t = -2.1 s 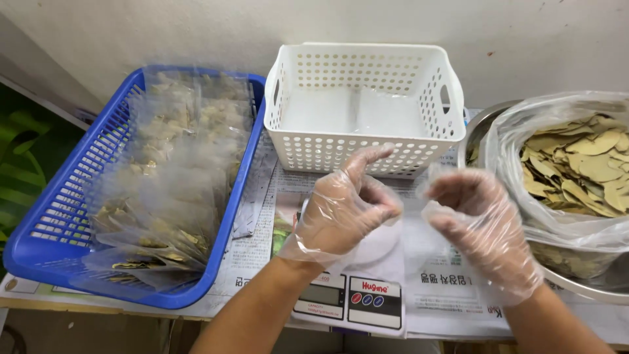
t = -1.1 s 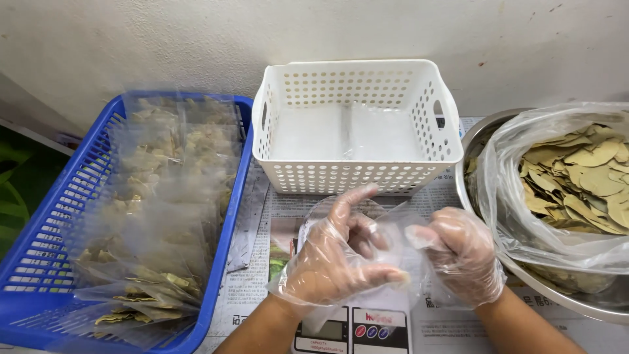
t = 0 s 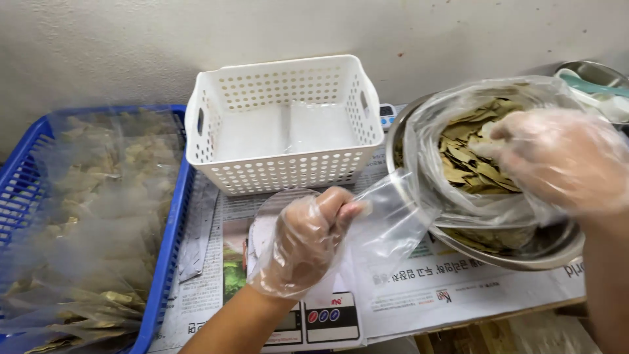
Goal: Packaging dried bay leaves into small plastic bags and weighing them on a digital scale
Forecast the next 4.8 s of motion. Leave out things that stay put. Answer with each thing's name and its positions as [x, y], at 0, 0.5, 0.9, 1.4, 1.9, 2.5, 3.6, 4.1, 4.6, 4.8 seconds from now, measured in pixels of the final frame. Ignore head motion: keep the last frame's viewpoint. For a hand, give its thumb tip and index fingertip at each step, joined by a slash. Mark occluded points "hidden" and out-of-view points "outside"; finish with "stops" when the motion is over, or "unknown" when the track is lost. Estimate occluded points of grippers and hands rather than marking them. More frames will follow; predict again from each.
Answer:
small clear plastic bag: [391, 216] [450, 188] [436, 185] [448, 179] [446, 178] [456, 167] [457, 175] [450, 169] [457, 176] [457, 163]
handful of dried bay leaves: hidden hidden [501, 137] [528, 137] [506, 117] [476, 117] [455, 173] [448, 169] [453, 176] [455, 164]
left hand: [359, 209]/[350, 221] [430, 164]/[408, 175] [413, 164]/[396, 175] [419, 152]/[407, 154] [424, 153]/[405, 152] [431, 149]/[417, 149] [435, 161]/[428, 133] [426, 152]/[427, 141] [424, 142]/[428, 145] [437, 161]/[427, 143]
right hand: [485, 148]/[501, 145] [474, 149]/[511, 143] [534, 101]/[515, 100] [500, 124]/[498, 120] [507, 104]/[503, 95] [482, 127]/[472, 125] [461, 153]/[466, 141] [485, 132]/[479, 139] [470, 149]/[485, 168] [480, 148]/[465, 149]

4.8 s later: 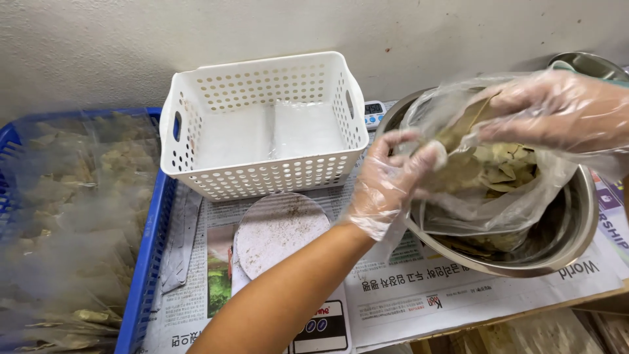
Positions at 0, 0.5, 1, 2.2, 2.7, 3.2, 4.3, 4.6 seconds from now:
small clear plastic bag: [454, 157] [402, 159] [423, 158] [460, 160] [455, 157] [444, 157] [277, 235] [274, 244]
handful of dried bay leaves: [452, 159] [397, 162] [421, 161] [456, 162] [448, 160] [439, 167] [272, 239] [270, 249]
handful of dried bay leaves: hidden hidden [467, 158] [509, 102] [473, 136] hidden hidden hidden
left hand: [433, 156]/[422, 137] [392, 192]/[381, 154] [396, 177]/[398, 162] [437, 190]/[424, 165] [441, 192]/[420, 163] [433, 206]/[434, 164] [199, 215]/[163, 177] [212, 227]/[187, 205]
right hand: [478, 142]/[463, 142] [471, 123]/[482, 135] [451, 165]/[458, 162] [506, 118]/[526, 109] [474, 117]/[476, 115] [445, 93]/[453, 94] [306, 212]/[305, 189] [318, 199]/[335, 166]

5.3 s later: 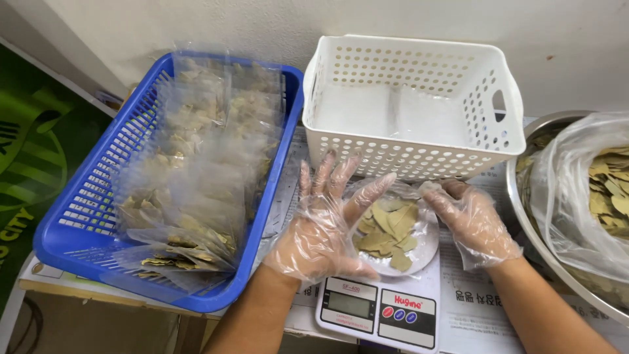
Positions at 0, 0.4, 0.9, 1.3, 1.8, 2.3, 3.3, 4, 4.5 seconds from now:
small clear plastic bag: [387, 228] [397, 218] [314, 97] [233, 109] [233, 117] [237, 135] [241, 134] hidden hidden
small clear plastic bag: hidden hidden hidden hidden hidden hidden hidden [413, 121] [451, 75]
handful of dried bay leaves: [387, 231] [394, 221] [305, 103] [229, 117] [229, 129] hidden hidden hidden hidden
left hand: [377, 286]/[388, 179] [391, 250]/[378, 166] [358, 191]/[351, 165] [363, 205]/[364, 171] [367, 209]/[375, 179] [374, 212]/[380, 198] [371, 199]/[361, 179] [372, 215]/[383, 178] [382, 206]/[389, 188]
right hand: [423, 190]/[438, 182] [441, 212]/[444, 203] [376, 70]/[390, 66] [285, 83]/[269, 87] [265, 116]/[265, 94] [247, 134]/[244, 116] [248, 98]/[233, 103] [434, 145]/[417, 124] [490, 104]/[471, 82]

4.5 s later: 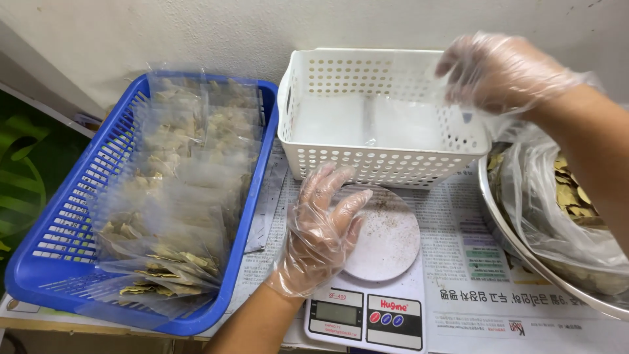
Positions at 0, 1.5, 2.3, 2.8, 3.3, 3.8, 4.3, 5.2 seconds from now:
small clear plastic bag: [418, 79] [580, 195] [558, 153] [555, 167] [553, 176] [575, 183] [569, 179] [583, 173]
handful of dried bay leaves: hidden hidden hidden hidden [605, 177] outside outside [624, 134]
left hand: [361, 210]/[365, 193] [553, 176]/[528, 174] [507, 139]/[511, 150] [497, 152]/[504, 163] [497, 169]/[508, 182] [523, 159]/[537, 174] [515, 161]/[526, 177] [541, 161]/[541, 166]
right hand: [456, 104]/[437, 84] outside/[608, 183] [598, 183]/[615, 186] [583, 196]/[585, 159] [593, 203]/[593, 199] outside outside [617, 143]/[619, 125]

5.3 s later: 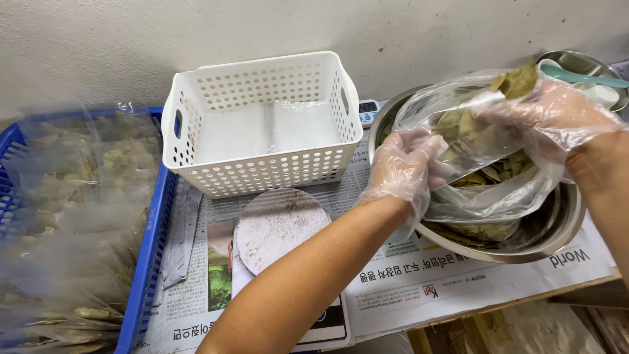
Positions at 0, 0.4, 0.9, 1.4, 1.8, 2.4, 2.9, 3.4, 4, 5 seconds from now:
small clear plastic bag: [470, 138] [455, 140] [435, 156] [415, 166] [408, 169] [437, 164] [440, 157] [440, 153] [451, 148] [452, 147]
handful of dried bay leaves: [482, 110] [455, 132] [427, 161] [398, 181] [392, 183] [420, 179] [424, 169] [424, 165] [433, 164] [441, 157]
handful of dried bay leaves: hidden hidden hidden hidden [476, 114] [494, 124] [530, 81] [536, 73] [477, 120] [471, 131]
left hand: [437, 140]/[427, 132] [404, 139]/[400, 128] [382, 139]/[391, 126] [355, 156]/[362, 143] [348, 161]/[359, 149] [376, 154]/[387, 142] [377, 145]/[388, 133] [377, 144]/[387, 131] [386, 144]/[398, 133] [413, 148]/[401, 138]
right hand: [478, 107]/[478, 88] [482, 98]/[473, 112] [488, 107]/[466, 126] [473, 126]/[473, 124] [475, 138]/[469, 130] [503, 132]/[482, 121] [538, 89]/[532, 89] [545, 84]/[561, 82] [484, 113]/[494, 112] [488, 105]/[480, 103]

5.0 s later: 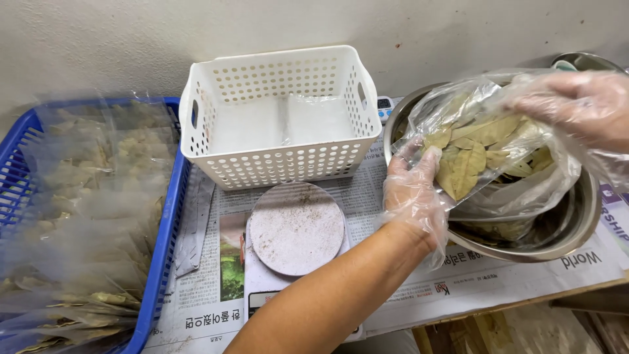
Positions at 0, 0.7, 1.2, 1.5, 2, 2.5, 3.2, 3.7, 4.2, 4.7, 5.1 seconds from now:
small clear plastic bag: [474, 148] [452, 150] [364, 205] [327, 204] [316, 220] [296, 234] [296, 234] [298, 230] [280, 239] [76, 102] [104, 129]
handful of dried bay leaves: [462, 157] [447, 155] [361, 215] [323, 209] [314, 224] [293, 241] [293, 241] [295, 235] [274, 247] [59, 105] [96, 132]
left hand: [433, 148]/[420, 138] [437, 179]/[414, 159] [357, 248]/[362, 219] [320, 234]/[327, 195] [267, 214]/[271, 206] [233, 198]/[233, 184] [300, 280]/[273, 184] [307, 262]/[279, 183] [281, 246]/[271, 186] [273, 226]/[233, 179] [255, 201]/[239, 191]
right hand: [512, 107]/[503, 105] [498, 116]/[516, 85] [385, 156]/[383, 132] [351, 162]/[346, 118] [344, 198]/[344, 188] [339, 190]/[361, 165] [335, 192]/[346, 185] [341, 209]/[342, 207] [376, 220]/[356, 168] [157, 56]/[191, 70] [141, 103]/[145, 109]

